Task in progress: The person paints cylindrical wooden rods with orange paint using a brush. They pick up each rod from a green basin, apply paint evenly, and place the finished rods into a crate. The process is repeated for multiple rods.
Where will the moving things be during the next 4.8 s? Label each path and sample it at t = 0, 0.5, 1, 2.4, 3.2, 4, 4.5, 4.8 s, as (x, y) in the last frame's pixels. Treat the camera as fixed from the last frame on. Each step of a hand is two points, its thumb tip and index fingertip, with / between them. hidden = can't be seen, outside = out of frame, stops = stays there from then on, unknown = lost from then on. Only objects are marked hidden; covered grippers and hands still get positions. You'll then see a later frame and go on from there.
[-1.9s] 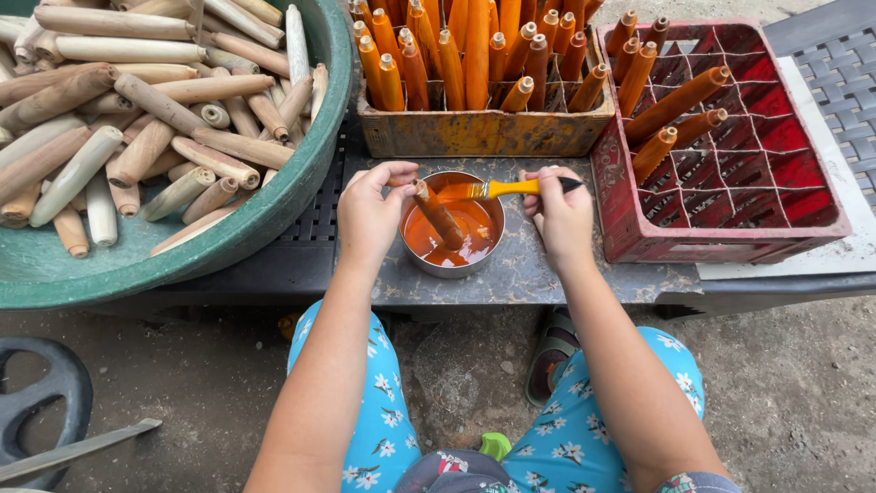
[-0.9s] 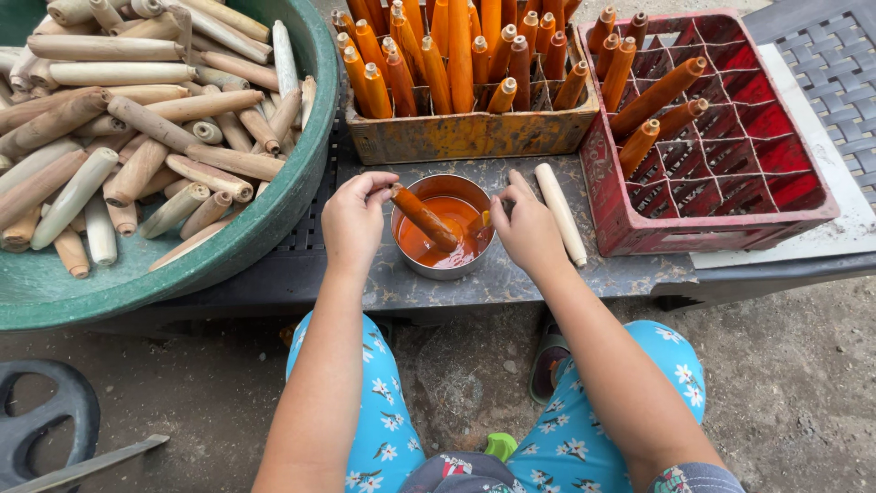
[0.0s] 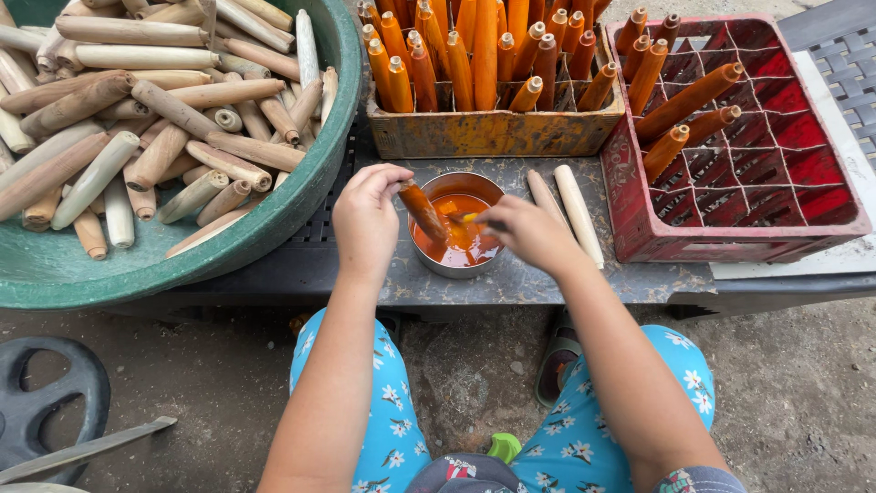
yellow-handled paintbrush: (472, 218) (499, 216) (497, 214) (499, 211) (505, 221) (492, 220) (486, 224) (512, 190)
orange-painted wooden rod: (423, 212) (429, 213) (429, 214) (441, 217) (438, 216) (436, 214) (438, 224) (443, 219)
left hand: (394, 185)/(405, 176) (394, 188)/(403, 180) (391, 186)/(398, 179) (402, 194)/(405, 170) (402, 195)/(403, 167) (405, 194)/(402, 173) (405, 200)/(403, 168) (412, 198)/(410, 163)
right hand: (487, 236)/(482, 222) (516, 201)/(514, 208) (524, 193)/(513, 203) (511, 197)/(513, 198) (517, 201)/(524, 204) (506, 205)/(510, 206) (495, 212)/(501, 214) (564, 180)/(545, 185)

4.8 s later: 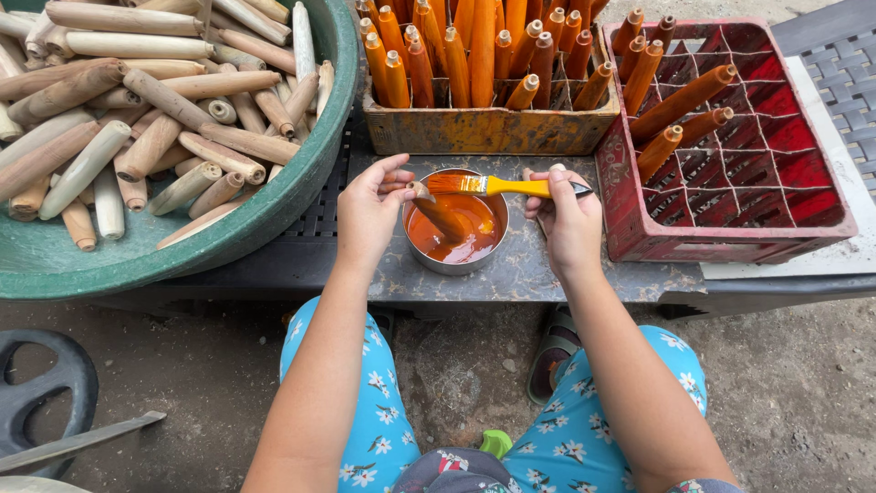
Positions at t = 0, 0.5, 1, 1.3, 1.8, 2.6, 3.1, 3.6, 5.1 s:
yellow-handled paintbrush: (508, 185) (505, 193) (510, 192) (518, 185) (512, 199) (511, 209) (499, 225) (507, 199) hidden
orange-painted wooden rod: (438, 214) (445, 216) (443, 214) (445, 218) (446, 216) (445, 219) (439, 215) (441, 209) (696, 157)
left hand: (407, 192)/(406, 157) (416, 191)/(414, 163) (413, 188)/(414, 163) (412, 188)/(415, 151) (420, 188)/(408, 136) (414, 189)/(394, 128) (408, 185)/(402, 140) (416, 182)/(411, 178) (719, 115)/(716, 108)
right hand: (560, 176)/(540, 181) (550, 178)/(532, 185) (547, 180)/(531, 186) (562, 173)/(546, 179) (548, 182)/(534, 191) (536, 190)/(529, 198) (512, 208)/(517, 211) (534, 181)/(525, 189) (491, 249)/(491, 240)

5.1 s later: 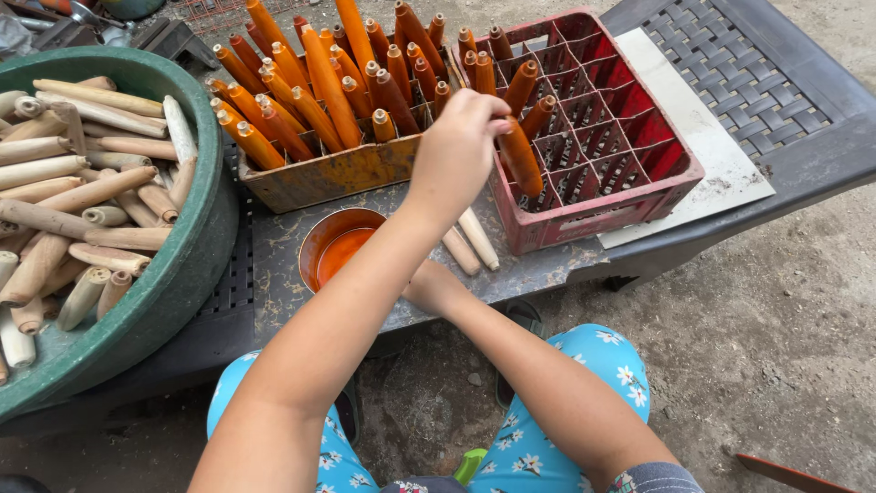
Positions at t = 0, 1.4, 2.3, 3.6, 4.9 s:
yellow-handled paintbrush: hidden (392, 269) (343, 255) (388, 231) (371, 220)
orange-painted wooden rod: (519, 156) (523, 186) stops
tapered wooden rod: (458, 248) (453, 240) (248, 263) (304, 260) (300, 262)
left hand: (505, 120)/(502, 115) (409, 217)/(419, 213) (234, 235)/(216, 219) (290, 245)/(276, 238) (285, 252)/(279, 245)
right hand: (391, 279)/(393, 270) (396, 279)/(404, 261) (352, 268)/(344, 255) (417, 207)/(407, 218) (400, 202)/(390, 211)

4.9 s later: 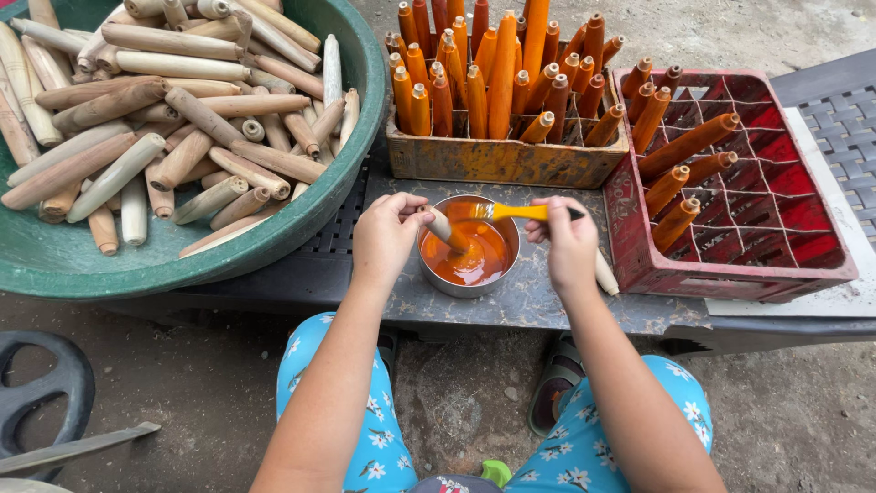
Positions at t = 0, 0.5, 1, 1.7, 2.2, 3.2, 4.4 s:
yellow-handled paintbrush: (515, 211) (507, 233) (467, 237) (539, 209) (528, 213) (511, 234) (518, 232)
tapered wooden rod: (445, 230) (448, 227) (423, 209) (454, 227) stops
left hand: (429, 216)/(423, 206) (424, 204)/(422, 196) (388, 184)/(387, 176) (432, 201)/(435, 191) (439, 205)/(442, 195) (434, 205)/(439, 196) (427, 204)/(429, 182)
right hand: (555, 203)/(536, 207) (533, 217)/(524, 225) (475, 252)/(472, 240) (596, 192)/(569, 200) (577, 196)/(556, 203) (528, 219)/(530, 225) (543, 217)/(536, 225)

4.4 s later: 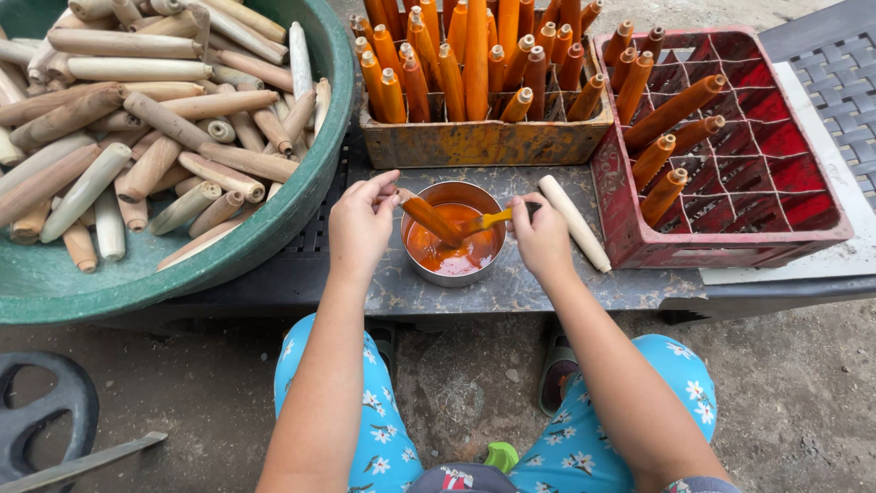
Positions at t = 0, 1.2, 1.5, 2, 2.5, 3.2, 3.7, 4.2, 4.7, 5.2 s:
yellow-handled paintbrush: (495, 218) (498, 208) (510, 190) (495, 202) (487, 210) (487, 235) (500, 195) (498, 198) (495, 235) (519, 190)
left hand: (396, 197)/(397, 173) (407, 199)/(410, 187) (414, 197)/(415, 191) (416, 193)/(409, 190) (417, 186)/(404, 190) (416, 187)/(414, 180) (413, 188)/(415, 183) (420, 190)/(418, 183) (426, 189)/(418, 189) (417, 191)/(420, 186)
right hand: (519, 200)/(513, 209) (525, 189)/(515, 197) (562, 184)/(542, 187) (538, 191)/(521, 195) (519, 200)/(507, 205) (501, 225)/(503, 223) (551, 183)/(529, 188) (534, 189)/(520, 193) (503, 219)/(511, 221) (576, 179)/(551, 184)

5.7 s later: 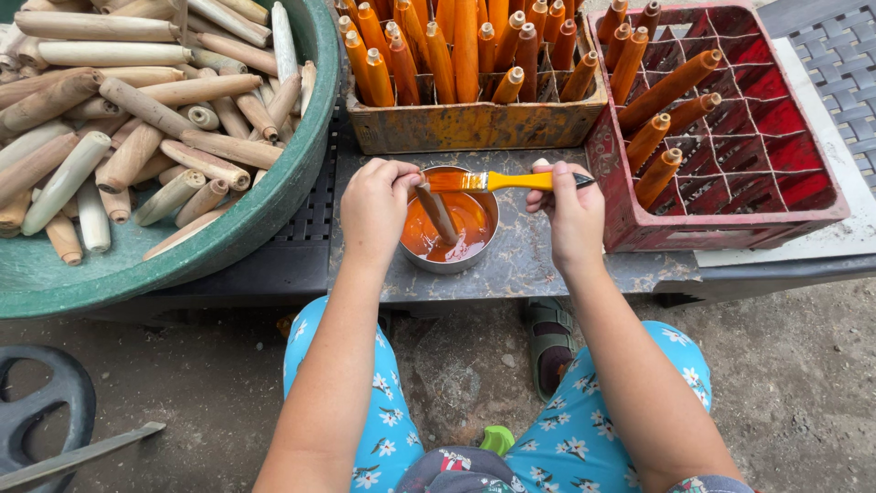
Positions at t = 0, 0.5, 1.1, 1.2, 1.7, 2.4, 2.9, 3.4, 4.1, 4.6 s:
yellow-handled paintbrush: (506, 181) (509, 183) (503, 190) (495, 202) (491, 201) (483, 213) (487, 200) (490, 209) (491, 219) (493, 211)
left hand: (415, 176)/(413, 175) (421, 179)/(417, 181) (425, 180)/(414, 184) (421, 177)/(411, 184) (407, 185)/(398, 188) (406, 190)/(395, 194) (406, 191)/(396, 194) (400, 190)/(392, 190) (382, 191)/(378, 189) (385, 187)/(377, 192)
right hand: (561, 168)/(541, 174) (564, 164)/(546, 170) (544, 171)/(529, 180) (523, 182)/(514, 191) (518, 186)/(507, 192) (504, 194)/(503, 200) (510, 185)/(498, 191) (510, 189)/(506, 197) (504, 203)/(508, 206) (511, 196)/(507, 202)

